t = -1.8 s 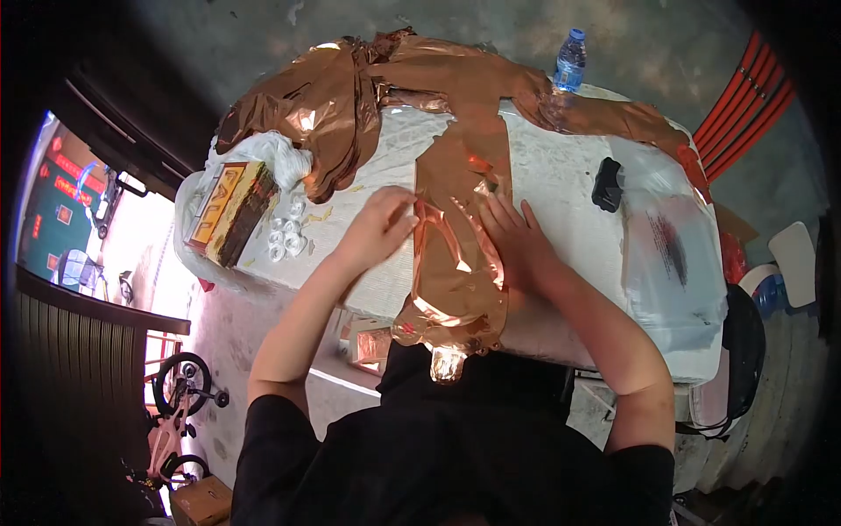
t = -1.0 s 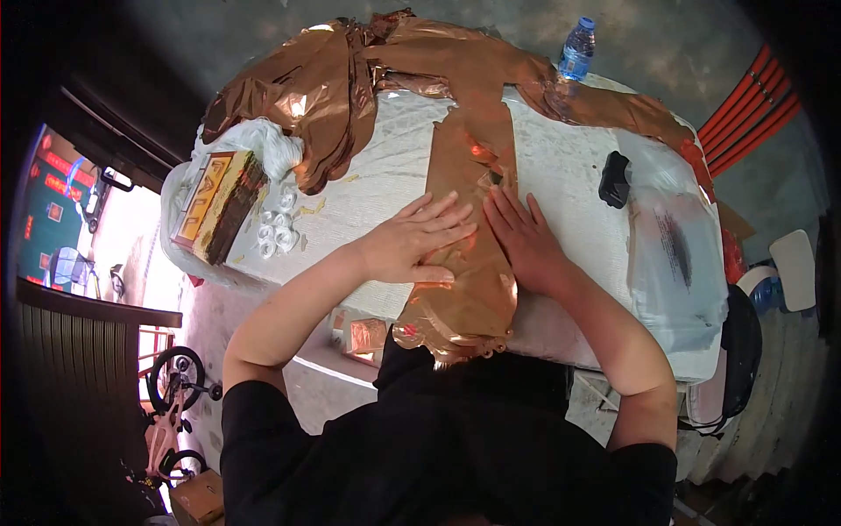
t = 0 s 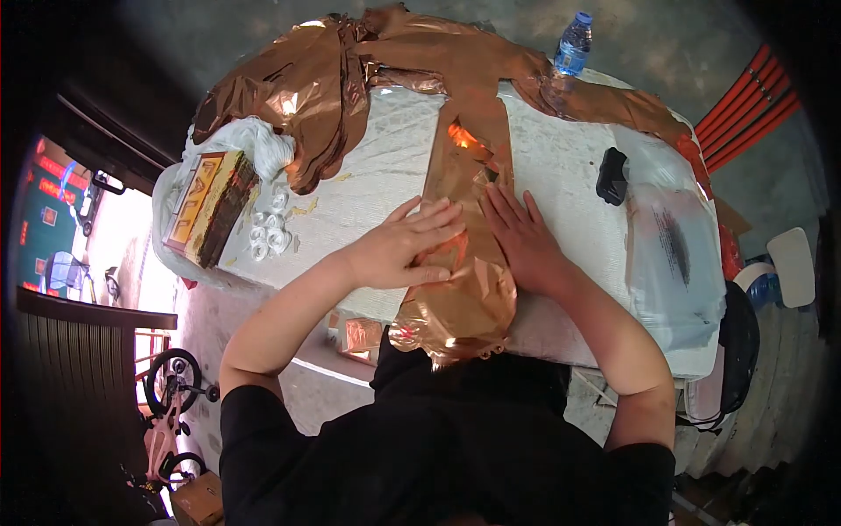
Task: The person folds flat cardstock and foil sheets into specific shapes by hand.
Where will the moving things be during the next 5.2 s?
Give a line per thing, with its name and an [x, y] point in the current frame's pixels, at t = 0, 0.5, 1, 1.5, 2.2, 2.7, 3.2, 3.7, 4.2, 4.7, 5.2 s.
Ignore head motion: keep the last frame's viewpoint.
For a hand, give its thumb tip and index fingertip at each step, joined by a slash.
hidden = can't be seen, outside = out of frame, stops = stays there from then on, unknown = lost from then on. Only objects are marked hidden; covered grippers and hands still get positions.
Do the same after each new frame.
folded copper foil sheets: [465, 234] [469, 236] [464, 239] [462, 227] [462, 226] [462, 229] [462, 232] [462, 233] [460, 259] stops
left hand: [443, 278]/[462, 223] [454, 282]/[473, 215] [438, 254]/[453, 201] [431, 214]/[437, 170] [432, 200]/[431, 154] [437, 209]/[435, 154] [436, 243]/[448, 197] [434, 275]/[449, 208] [399, 352]/[424, 307] [411, 298]/[444, 287] [408, 282]/[439, 270]
right hand: [489, 252]/[486, 195] [502, 240]/[485, 194] [478, 254]/[477, 203] unknown

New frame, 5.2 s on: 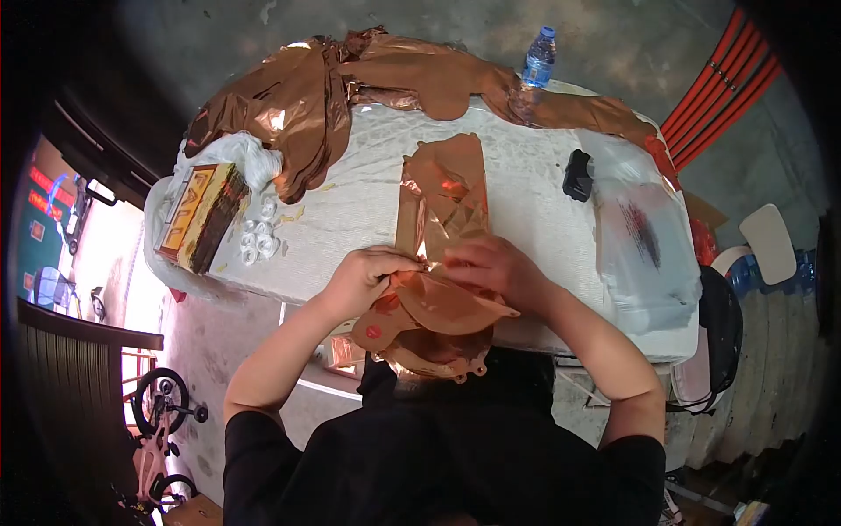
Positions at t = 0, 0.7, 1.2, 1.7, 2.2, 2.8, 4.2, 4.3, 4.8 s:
folded copper foil sheets: [440, 256] [441, 198] stops
left hand: [390, 279]/[418, 266] [415, 224]/[409, 230] [401, 234]/[389, 197] [431, 272]/[438, 231] [428, 272]/[438, 230] [379, 244]/[398, 221] [408, 237]/[409, 186] [393, 227]/[397, 177] [388, 236]/[407, 220]
right hand: [473, 281]/[451, 264] [464, 219]/[470, 232] [466, 211]/[471, 225] [465, 208]/[469, 221] [449, 238]/[452, 193] [446, 245]/[457, 197] stops

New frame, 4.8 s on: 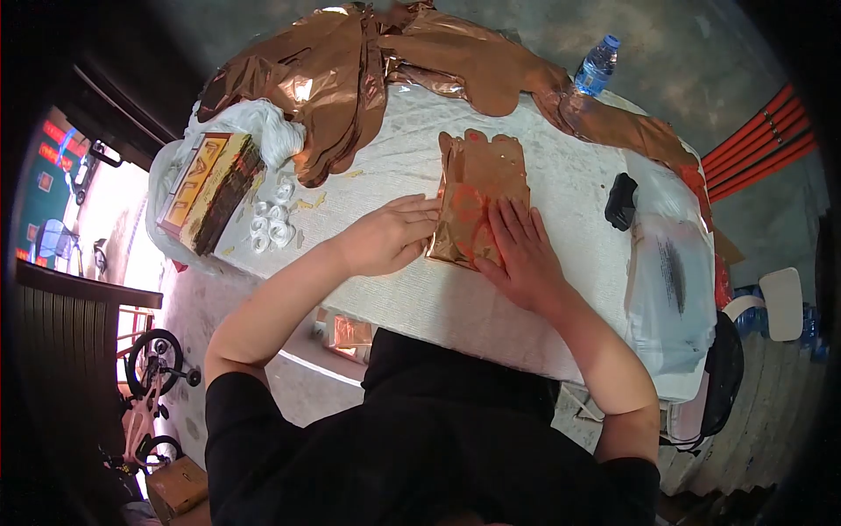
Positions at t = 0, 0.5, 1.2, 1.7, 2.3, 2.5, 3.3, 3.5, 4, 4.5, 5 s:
left hand: [418, 241]/[442, 226] [438, 230]/[436, 196] [432, 238]/[436, 199] [417, 240]/[437, 225] [415, 247]/[430, 233] [421, 261]/[442, 241] [409, 228]/[426, 208] [413, 221]/[435, 206] [431, 216]/[447, 202] [438, 186]/[434, 146] [484, 224]/[493, 187]
right hand: [480, 259]/[496, 204] [481, 260]/[496, 206] [457, 251]/[461, 195] [454, 253]/[454, 201] [450, 260]/[451, 206] [448, 261]/[451, 208] unknown

